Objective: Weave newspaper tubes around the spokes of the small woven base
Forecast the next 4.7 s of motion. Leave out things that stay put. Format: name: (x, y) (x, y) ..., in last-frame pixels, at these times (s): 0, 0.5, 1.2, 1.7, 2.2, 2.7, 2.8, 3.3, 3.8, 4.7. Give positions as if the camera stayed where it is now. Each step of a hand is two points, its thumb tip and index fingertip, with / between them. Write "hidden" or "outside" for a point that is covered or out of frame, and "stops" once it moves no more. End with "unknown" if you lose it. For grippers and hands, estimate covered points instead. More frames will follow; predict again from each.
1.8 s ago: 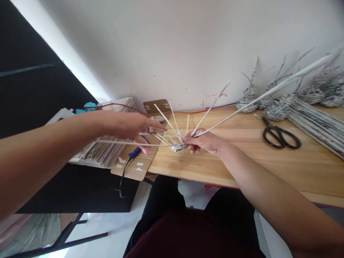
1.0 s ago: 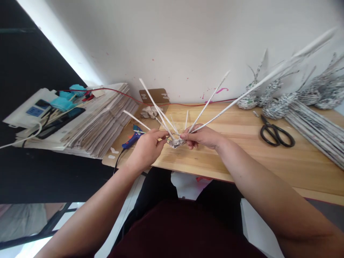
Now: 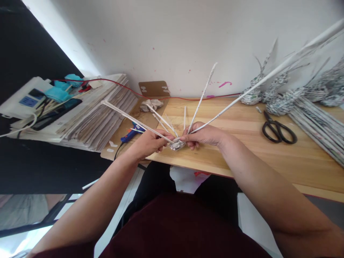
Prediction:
small woven newspaper base with spokes: (177, 145) (178, 145) (179, 140) (179, 140) (178, 138) (179, 139) (179, 139) (177, 136) (179, 136) (181, 133)
left hand: (175, 139)/(174, 142) (175, 143)/(178, 143) (177, 142)/(177, 136) (177, 137)/(175, 140) (177, 135)/(172, 139) (179, 136)/(173, 141) (179, 136)/(173, 141) (178, 131)/(173, 138) (181, 135)/(176, 136) (182, 132)/(179, 130)
right hand: (178, 141)/(186, 142) (179, 141)/(186, 141) (179, 131)/(186, 139) (178, 135)/(186, 140) (178, 133)/(185, 138) (178, 137)/(183, 138) (177, 138)/(183, 138) (178, 135)/(183, 135) (180, 133)/(188, 133) (179, 133)/(182, 132)

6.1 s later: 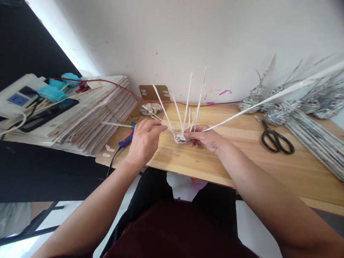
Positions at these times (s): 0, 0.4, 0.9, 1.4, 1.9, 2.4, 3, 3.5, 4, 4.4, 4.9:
small woven newspaper base with spokes: (181, 138) (181, 130) (186, 125) (182, 129) stops
blue hot glue gun: (128, 139) (128, 139) (134, 132) (130, 123) (150, 119) (150, 123) (157, 128) (157, 135) (158, 141) stops
left hand: (159, 130)/(167, 128) (119, 140)/(117, 145) (129, 139)/(126, 138) (139, 137)/(133, 141) (155, 130)/(146, 139) (153, 134)/(151, 139) (155, 140)/(153, 144) (156, 147)/(154, 144) (158, 152)/(152, 147) stops
right hand: (183, 136)/(184, 135) (185, 128)/(186, 128) (189, 123)/(189, 123) (187, 128)/(187, 127) (184, 131)/(184, 131) (184, 132)/(183, 133) (183, 134)/(183, 134) stops

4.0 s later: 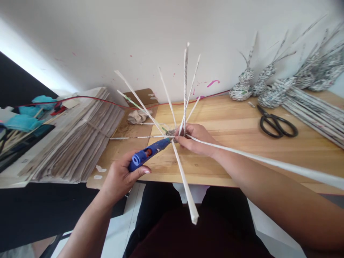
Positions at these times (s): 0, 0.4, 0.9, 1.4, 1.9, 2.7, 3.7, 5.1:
blue hot glue gun: (148, 153) (149, 154) (150, 155) (149, 155) (149, 155) (150, 156) (117, 164) (131, 162)
left hand: (150, 165)/(145, 159) (151, 167)/(145, 158) (152, 168)/(145, 159) (152, 167)/(144, 159) (153, 167)/(144, 161) (153, 167)/(145, 160) (110, 174)/(107, 164) (165, 125)/(169, 117)
right hand: (177, 139)/(176, 139) (177, 140)/(176, 139) (177, 140)/(176, 139) (177, 140)/(176, 139) (177, 140)/(176, 140) (176, 140)/(176, 141) (175, 129)/(178, 129) (176, 128)/(179, 128)

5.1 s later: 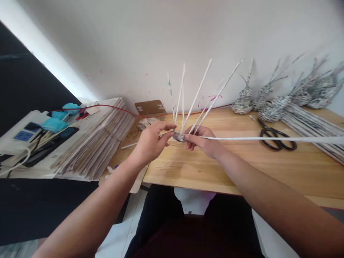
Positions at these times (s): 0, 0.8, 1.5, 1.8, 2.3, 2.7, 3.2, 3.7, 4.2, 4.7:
small woven newspaper base with spokes: (180, 137) (179, 140) (180, 141) (179, 142) (180, 141) (180, 142) (179, 142) (178, 143) (178, 144) (179, 137)
left hand: (174, 133)/(177, 126) (179, 135)/(178, 136) (181, 135)/(179, 137) (180, 135)/(178, 138) (182, 136)/(180, 138) (182, 137)/(180, 139) (181, 139)/(177, 140) (178, 138)/(176, 140) (179, 139)/(175, 142) (169, 131)/(167, 119)
right hand: (183, 136)/(185, 136) (182, 139)/(183, 138) (182, 141)/(183, 140) (182, 141)/(184, 141) (180, 143)/(183, 141) (179, 142)/(183, 142) (180, 143)/(184, 142) (180, 145)/(183, 141) (179, 146)/(185, 140) (183, 142)/(184, 132)

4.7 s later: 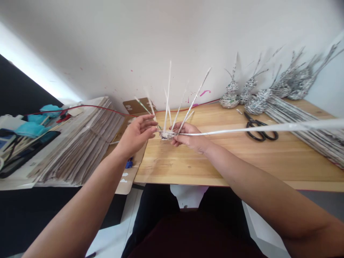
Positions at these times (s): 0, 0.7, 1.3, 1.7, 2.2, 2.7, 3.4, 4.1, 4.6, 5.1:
left hand: (156, 128)/(154, 117) (172, 134)/(173, 122) (169, 132)/(165, 132) (168, 134)/(163, 134) (172, 134)/(165, 132) (163, 119)/(160, 136) (160, 127)/(169, 122) (161, 126)/(162, 123) (163, 139)/(166, 133) (165, 140)/(167, 137)
right hand: (171, 139)/(172, 129) (170, 138)/(167, 125) (175, 130)/(173, 127) (171, 129)/(170, 129) (168, 131)/(175, 138) (169, 130)/(177, 137) (170, 130)/(177, 137) (170, 129)/(177, 136) (167, 142)/(174, 142) (168, 141)/(175, 142)

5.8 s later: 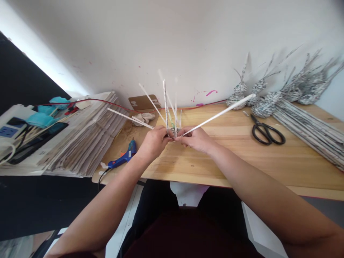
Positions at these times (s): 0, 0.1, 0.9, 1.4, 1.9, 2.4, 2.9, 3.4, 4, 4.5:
small woven newspaper base with spokes: (173, 134) (173, 133) (177, 133) (178, 134) (179, 138) (179, 133) (178, 137) (180, 137) (178, 136) (178, 130)
left hand: (170, 139)/(172, 139) (172, 138)/(173, 139) (174, 139)/(177, 140) (175, 140)/(177, 141) (173, 142)/(176, 142) (175, 135)/(176, 135) (177, 136)/(179, 135) (176, 131)/(177, 132) (176, 129)/(177, 130) (165, 118)/(168, 111)
right hand: (174, 140)/(178, 139) (175, 138)/(179, 139) (179, 139)/(184, 141) (180, 140)/(184, 140) (183, 138)/(185, 140) (183, 125)/(189, 128) (178, 139)/(183, 139) (180, 143)/(183, 137) (179, 135)/(185, 141) (183, 128)/(187, 133)

